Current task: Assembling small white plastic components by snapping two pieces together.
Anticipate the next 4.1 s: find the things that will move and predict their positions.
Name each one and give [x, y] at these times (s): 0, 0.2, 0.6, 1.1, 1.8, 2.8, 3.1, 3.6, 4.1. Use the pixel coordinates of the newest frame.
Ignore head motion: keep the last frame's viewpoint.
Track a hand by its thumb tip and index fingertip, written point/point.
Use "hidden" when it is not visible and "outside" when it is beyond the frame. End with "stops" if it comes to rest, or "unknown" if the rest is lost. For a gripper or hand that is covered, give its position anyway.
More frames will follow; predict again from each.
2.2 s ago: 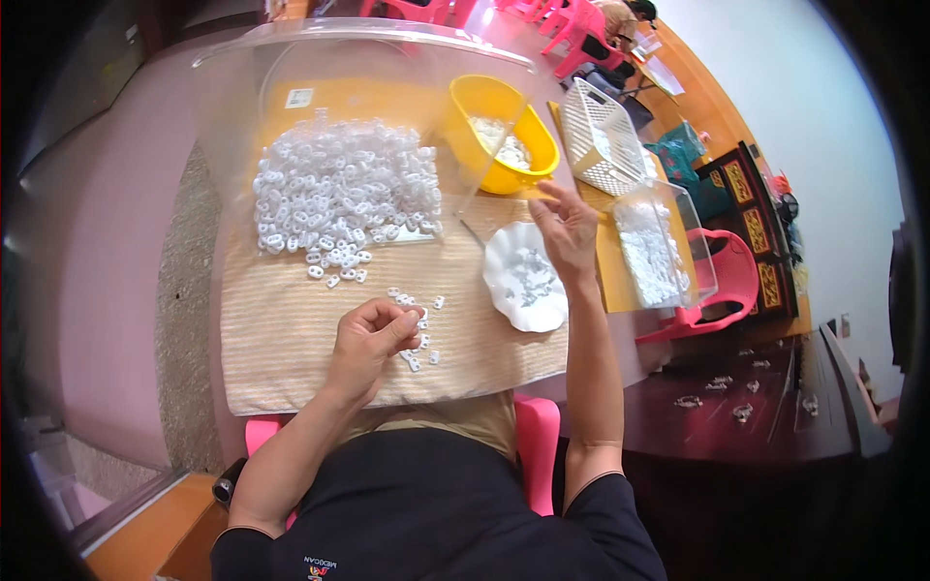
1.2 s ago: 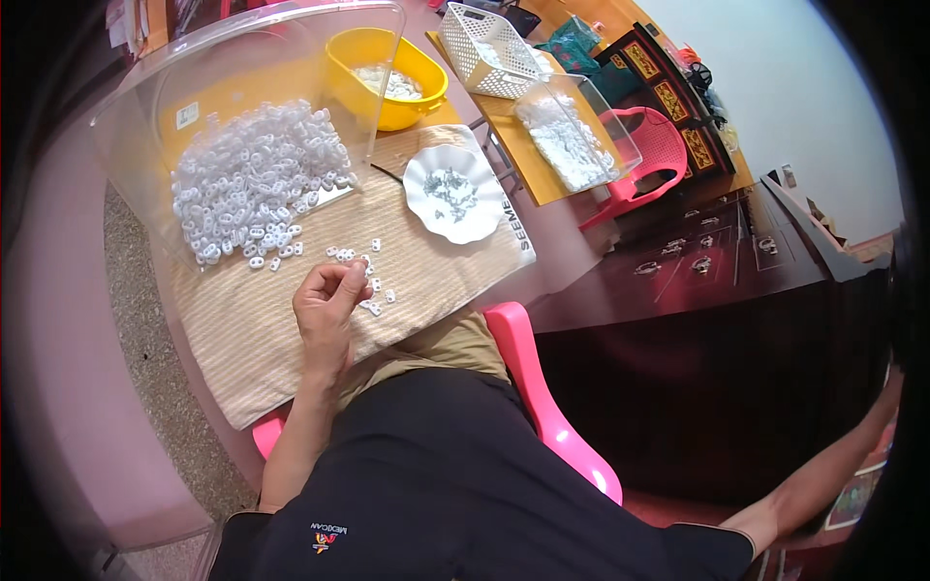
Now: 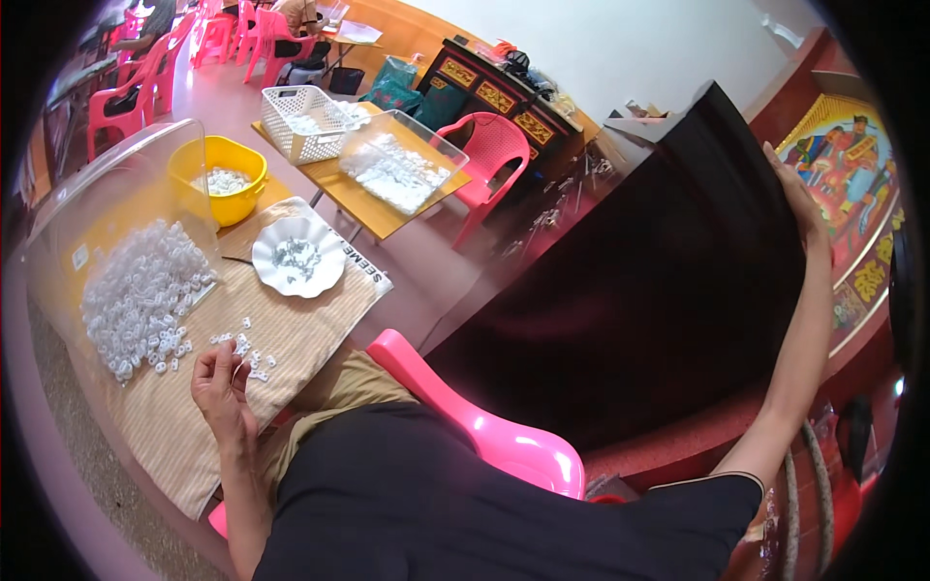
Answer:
black-framed eyeglasses: hidden hidden hidden hidden hidden hidden hidden [818, 196] [632, 148]
left hand: [222, 348]/[222, 348] [226, 345]/[226, 347] [219, 349]/[217, 353] [216, 349]/[214, 352] [216, 349]/[213, 352] [218, 348]/[216, 351] [218, 350]/[217, 352] [227, 349]/[225, 352] [266, 357]/[262, 354]
right hand: [765, 144]/[740, 155] [764, 130]/[738, 146] [761, 130]/[739, 156] [784, 194]/[761, 205] [794, 217]/[774, 222] [781, 228]/[776, 238] [777, 232]/[776, 241] [800, 189]/[803, 214] [615, 160]/[602, 122]

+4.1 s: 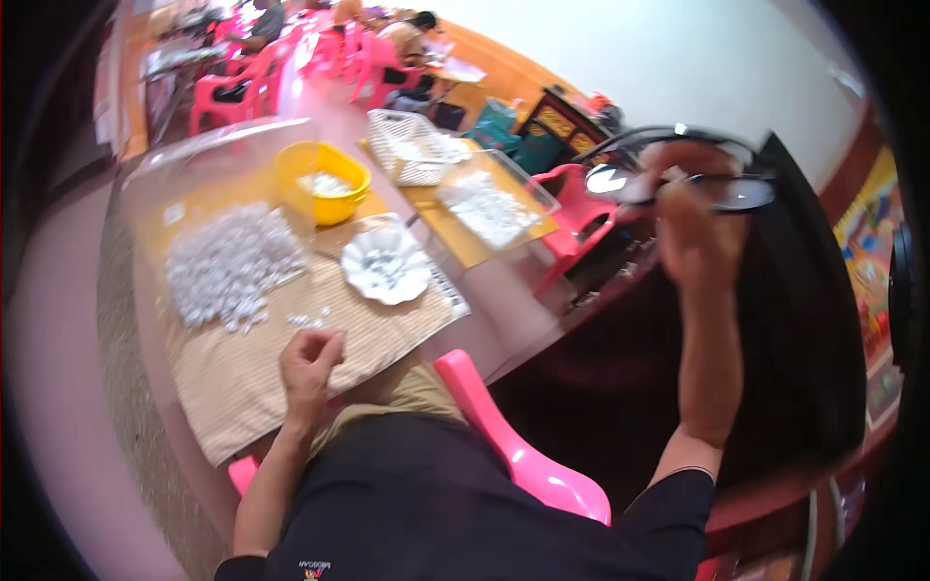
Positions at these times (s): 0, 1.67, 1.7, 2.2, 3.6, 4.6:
black-framed eyeglasses: [680, 183] [381, 340] [381, 339] [423, 313] hidden hidden
left hand: [337, 340]/[334, 337] [341, 345]/[346, 349] [340, 343]/[347, 348] [377, 354]/[373, 339] [448, 363]/[408, 347] [403, 430]/[325, 375]
right hand: [664, 192]/[657, 161] [419, 299]/[406, 310] [422, 296]/[408, 306] [511, 291]/[475, 285] [618, 277]/[571, 267] [566, 250]/[516, 231]

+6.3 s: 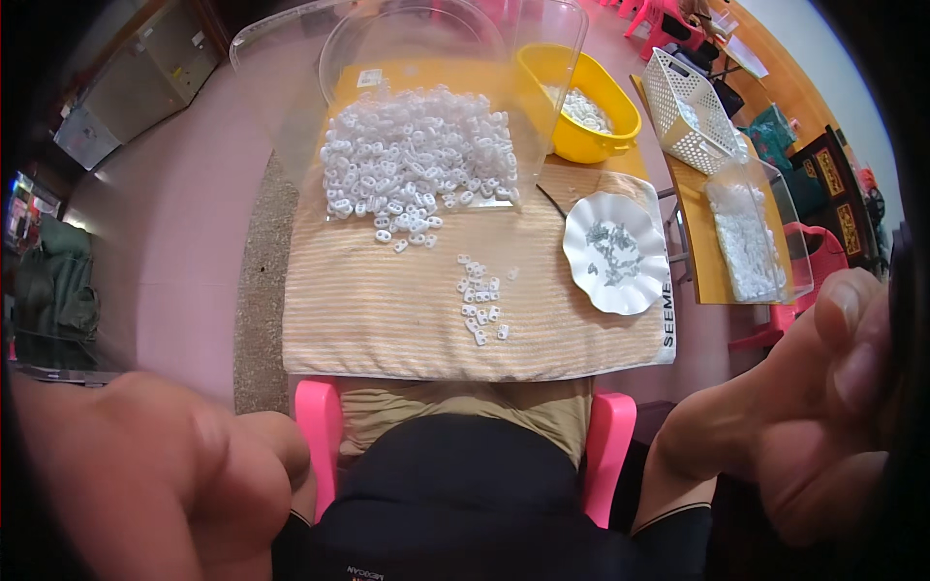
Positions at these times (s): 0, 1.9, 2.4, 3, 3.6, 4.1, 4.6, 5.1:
right hand: [854, 442]/[877, 376] [606, 272]/[602, 256] [607, 267]/[604, 259] [618, 275]/[612, 265] [616, 282]/[617, 277] [613, 277]/[618, 273] [538, 283]/[539, 276] [513, 279]/[511, 270]

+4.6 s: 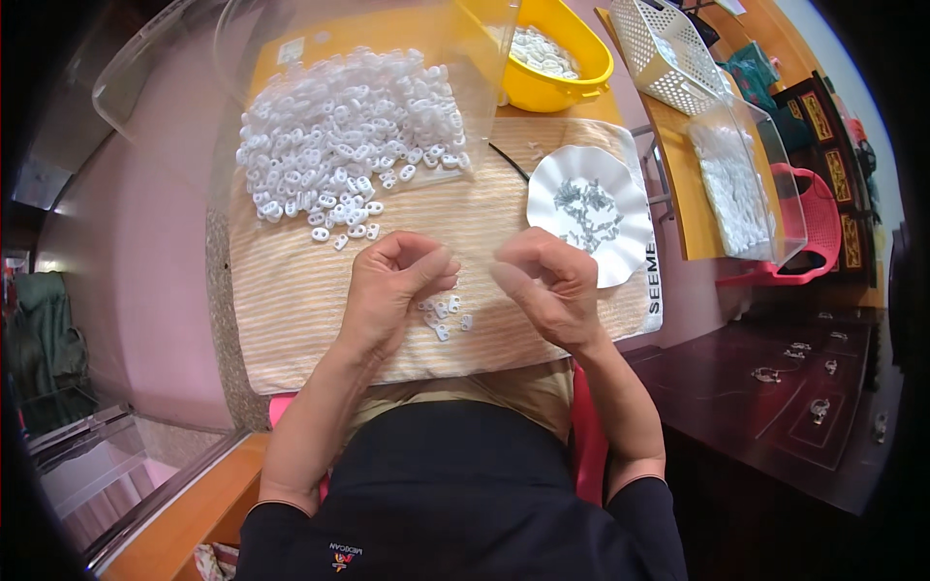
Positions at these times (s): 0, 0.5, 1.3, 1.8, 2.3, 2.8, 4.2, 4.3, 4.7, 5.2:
small white plastic insert: [452, 256] [458, 263] [451, 260] [450, 261] [453, 263] [453, 264] hidden hidden [435, 248] [403, 232]
left hand: [443, 253]/[439, 248] [449, 270]/[455, 256] [442, 265]/[449, 250] [446, 268]/[453, 252] [447, 269]/[454, 254] [448, 271]/[455, 256] [457, 278]/[461, 262] [454, 275]/[458, 259] [431, 257]/[439, 242] [401, 237]/[405, 221]
right hand: [500, 274]/[501, 267] [471, 271]/[468, 263] [472, 266]/[463, 261] [471, 266]/[465, 261] [473, 266]/[467, 263] [472, 267]/[467, 268] [469, 266]/[472, 270] [469, 262]/[470, 269] [471, 231]/[466, 233] [435, 202]/[425, 176]

